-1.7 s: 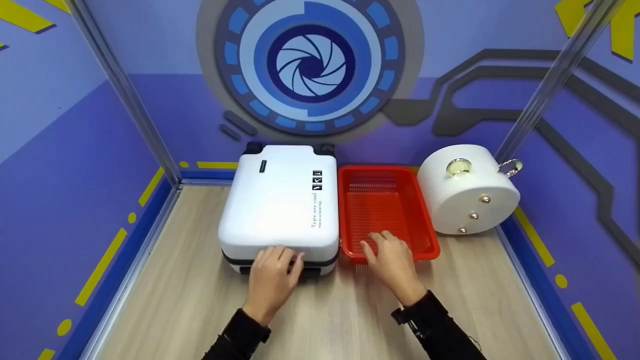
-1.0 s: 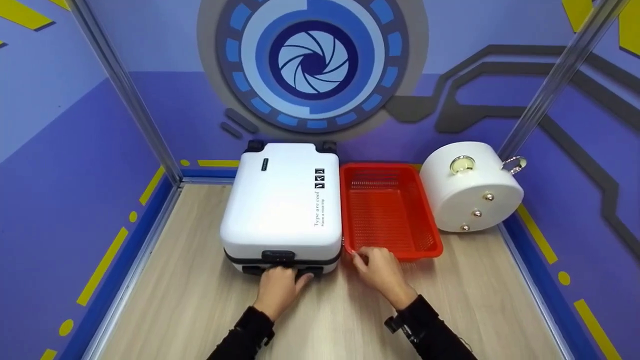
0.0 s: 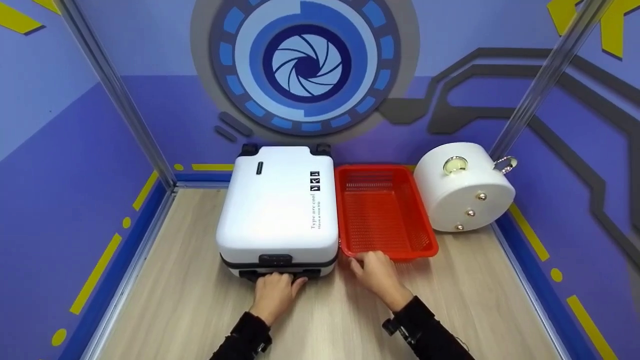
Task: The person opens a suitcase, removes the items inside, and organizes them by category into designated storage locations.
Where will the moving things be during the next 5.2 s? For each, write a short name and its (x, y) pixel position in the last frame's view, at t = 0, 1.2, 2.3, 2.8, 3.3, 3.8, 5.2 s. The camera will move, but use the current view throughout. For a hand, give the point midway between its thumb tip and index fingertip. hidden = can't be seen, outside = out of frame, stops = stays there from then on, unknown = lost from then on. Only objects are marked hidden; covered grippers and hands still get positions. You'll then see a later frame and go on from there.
white hard-shell suitcase: (279, 210) (281, 212) (279, 218) (276, 226) stops
left hand: (299, 289) (304, 293) (306, 299) (304, 310) (305, 316) stops
right hand: (354, 264) (359, 266) (359, 265) (351, 271) (349, 273) (352, 276) (356, 293)

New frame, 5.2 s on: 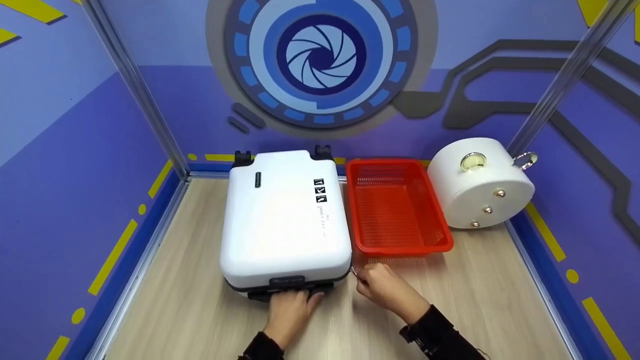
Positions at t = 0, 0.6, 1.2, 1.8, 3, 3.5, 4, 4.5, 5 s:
white hard-shell suitcase: (287, 222) (287, 223) (286, 222) (286, 222) (285, 222) (285, 222) (286, 222) (273, 222) (274, 225)
left hand: (315, 307) (314, 303) (318, 304) (313, 297) (231, 298) (225, 285) (238, 237) (242, 253) (226, 214)
right hand: (364, 287) (334, 303) (335, 286) (315, 256) (317, 255) (317, 255) (328, 248) (332, 229) (306, 248)

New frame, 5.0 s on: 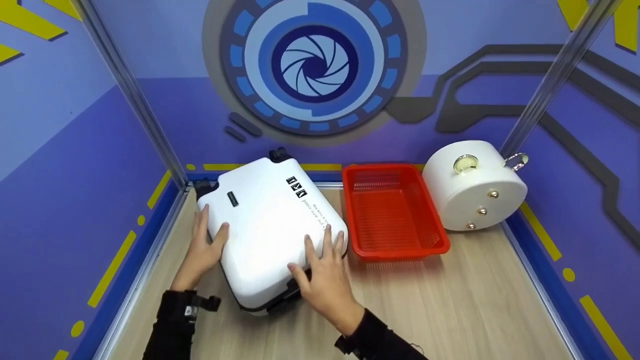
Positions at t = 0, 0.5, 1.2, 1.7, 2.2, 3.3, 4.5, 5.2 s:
white hard-shell suitcase: (271, 231) (271, 226) (268, 223) (269, 222) (269, 217) stops
left hand: (224, 221) (235, 229) (212, 216) (204, 209) (212, 228) (289, 273) (325, 288) (282, 288)
right hand: (302, 253) (309, 241) (290, 250) (279, 263) (313, 241) (317, 232) stops

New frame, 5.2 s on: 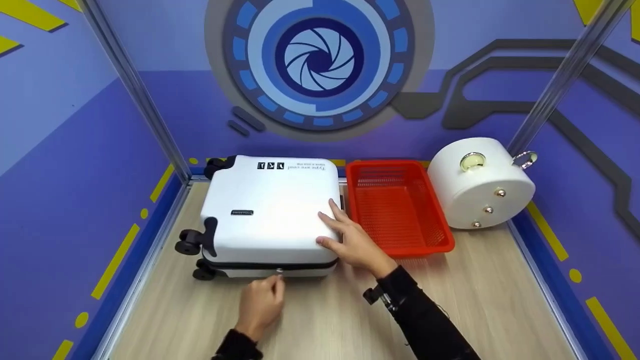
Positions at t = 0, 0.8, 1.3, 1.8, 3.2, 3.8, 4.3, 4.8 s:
left hand: (285, 285) (211, 278) (203, 265) (180, 240) (230, 223) (244, 234) (219, 199) (221, 201)
right hand: (322, 229) (321, 230) (322, 230) (321, 229) (319, 225) (325, 211) (296, 228) (294, 227)

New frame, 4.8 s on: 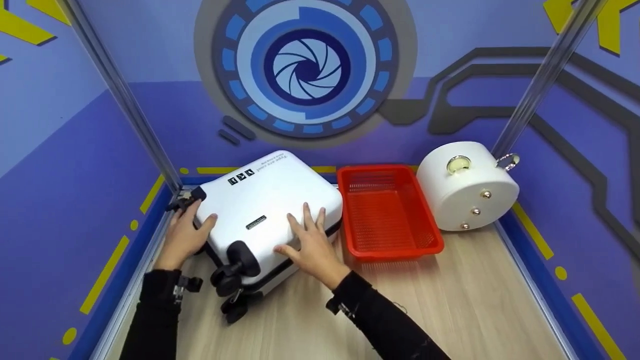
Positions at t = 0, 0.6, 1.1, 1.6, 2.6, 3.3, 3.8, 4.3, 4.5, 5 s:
left hand: (213, 210) (206, 214) (207, 204) (219, 222) (270, 268) (233, 239) (221, 239) stops
right hand: (285, 234) (295, 229) (270, 248) (303, 229) (308, 224) (328, 252) (321, 277) (328, 282) (324, 286) (294, 287)

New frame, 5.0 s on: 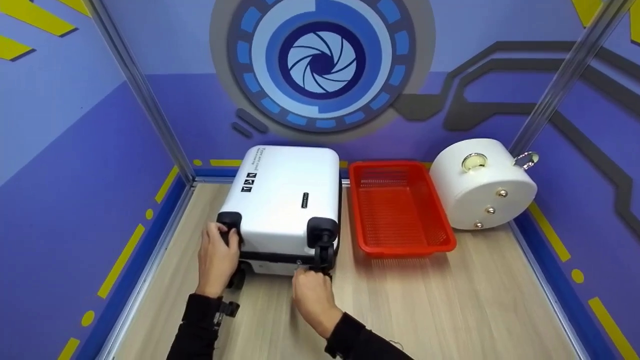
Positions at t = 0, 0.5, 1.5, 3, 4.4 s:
left hand: (234, 234) (234, 234) (278, 268) (219, 258) (294, 246)
right hand: (303, 280) (286, 278) (315, 218) (317, 219) (341, 235)

